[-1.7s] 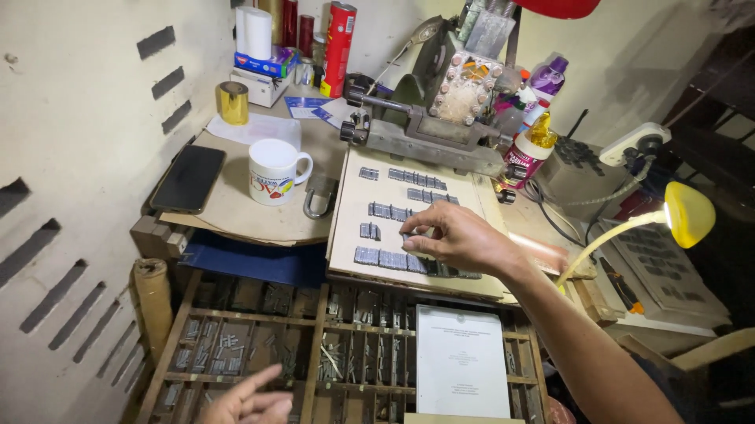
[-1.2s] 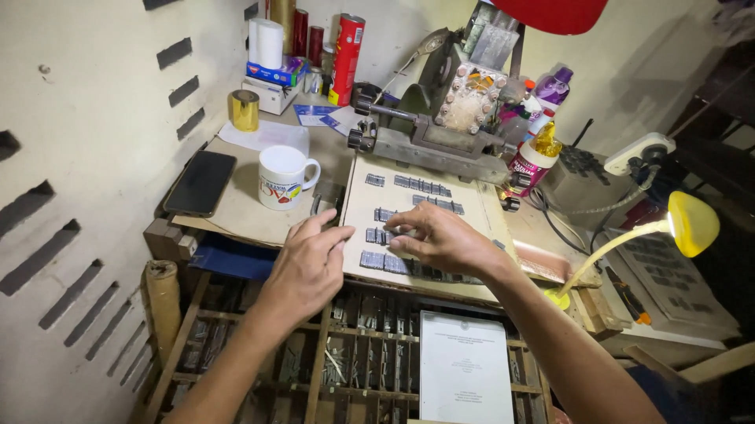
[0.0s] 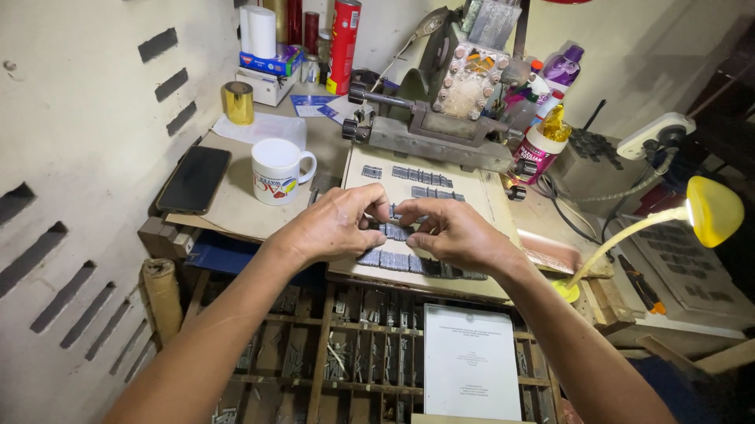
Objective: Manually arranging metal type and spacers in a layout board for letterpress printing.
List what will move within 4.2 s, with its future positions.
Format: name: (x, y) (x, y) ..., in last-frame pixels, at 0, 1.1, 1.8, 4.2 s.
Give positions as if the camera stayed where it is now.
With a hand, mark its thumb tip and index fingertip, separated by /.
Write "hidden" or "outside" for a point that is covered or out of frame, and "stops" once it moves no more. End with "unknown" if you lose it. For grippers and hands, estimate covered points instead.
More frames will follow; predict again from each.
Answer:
short block of metal type: (398, 233) (406, 234) (401, 235) (417, 256)
left hand: (376, 243)/(380, 224) (384, 239)/(383, 223) (372, 236)/(375, 221) (214, 377)/(205, 368)
right hand: (412, 244)/(391, 208) (412, 244)/(395, 217) (410, 245)/(396, 224) outside

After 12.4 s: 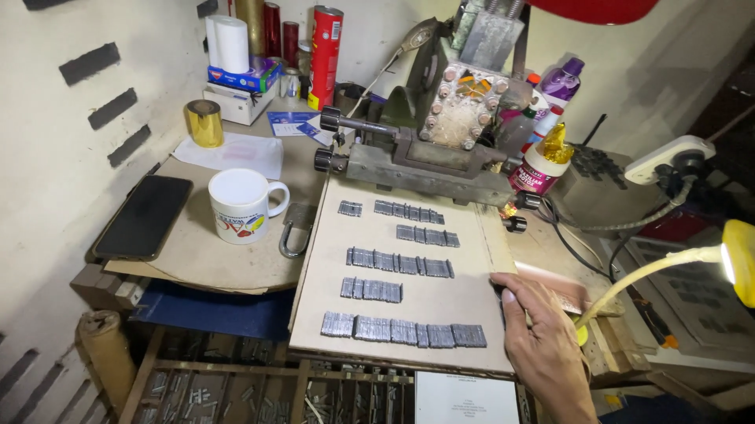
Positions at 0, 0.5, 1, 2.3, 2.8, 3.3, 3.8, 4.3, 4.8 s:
right hand: (507, 295)/(491, 276) (510, 301)/(494, 279) (509, 306)/(492, 285) (479, 363)/(466, 316) (452, 361)/(439, 314) (425, 363)/(415, 314) (526, 315)/(509, 297) (513, 321)/(516, 325) (487, 296)/(487, 301)

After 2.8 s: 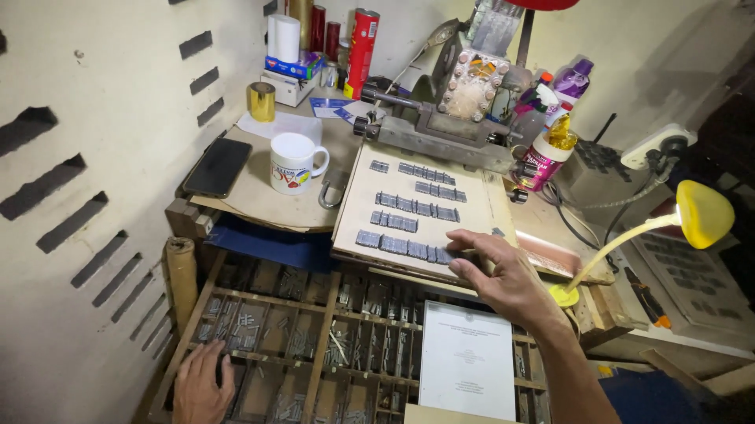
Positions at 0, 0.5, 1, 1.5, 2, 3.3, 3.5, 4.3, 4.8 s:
small flat metal spacer: hidden hidden hidden (502, 250) hidden (426, 230) (425, 231) stops
left hand: (227, 360)/(222, 344) (227, 357)/(221, 343) (227, 351)/(222, 341) (227, 357)/(222, 344) (223, 360)/(216, 345) (229, 351)/(224, 347) (233, 352)/(228, 345) (356, 187)/(366, 173) (369, 176)/(377, 170)
right hand: (456, 267)/(449, 235) (435, 261)/(430, 231) (518, 246)/(507, 236) (508, 251)/(509, 254) (487, 225)/(487, 229) (430, 234)/(430, 232) (435, 232)/(428, 228) (458, 224)/(451, 191) (452, 212)/(447, 186)

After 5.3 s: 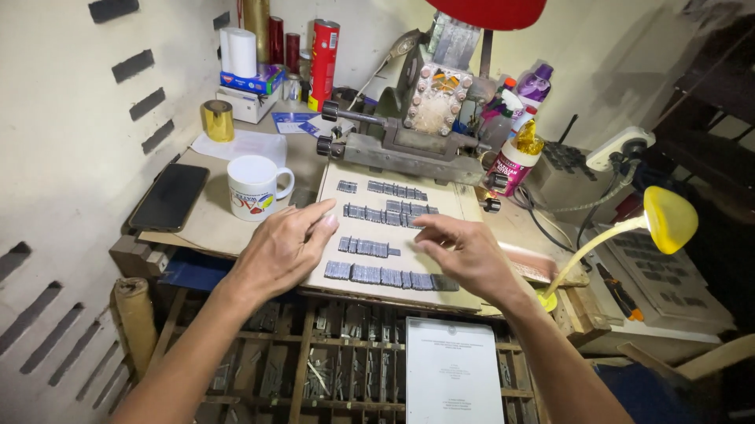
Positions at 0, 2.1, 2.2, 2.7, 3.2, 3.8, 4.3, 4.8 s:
small bunch of metal type pieces: hidden hidden hidden hidden (285, 362) outside outside outside
left hand: (329, 224)/(338, 206) outside outside outside outside outside outside outside
right hand: (423, 248)/(410, 221) (340, 388)/(338, 384) (322, 368)/(318, 360) (298, 319)/(297, 314) (293, 360)/(292, 371) outside (394, 419)/(389, 404) (405, 392)/(401, 392)

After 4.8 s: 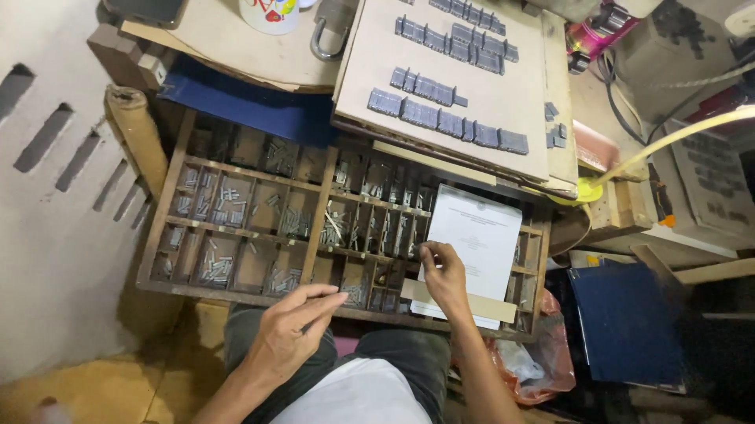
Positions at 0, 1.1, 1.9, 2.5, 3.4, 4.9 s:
small bunch of metal type pieces: (343, 298) (231, 284) (208, 288) (282, 304) (297, 318) (380, 299)
left hand: (334, 315)/(346, 294) (222, 308)/(233, 281) (206, 296)/(212, 286) (286, 314)/(279, 294) (285, 331)/(298, 320) (377, 307)/(379, 283)
right hand: (422, 250)/(418, 250) (262, 213)/(259, 220) (258, 203)/(253, 204) (321, 294)/(313, 287) (347, 233)/(345, 224) (415, 314)/(413, 306)

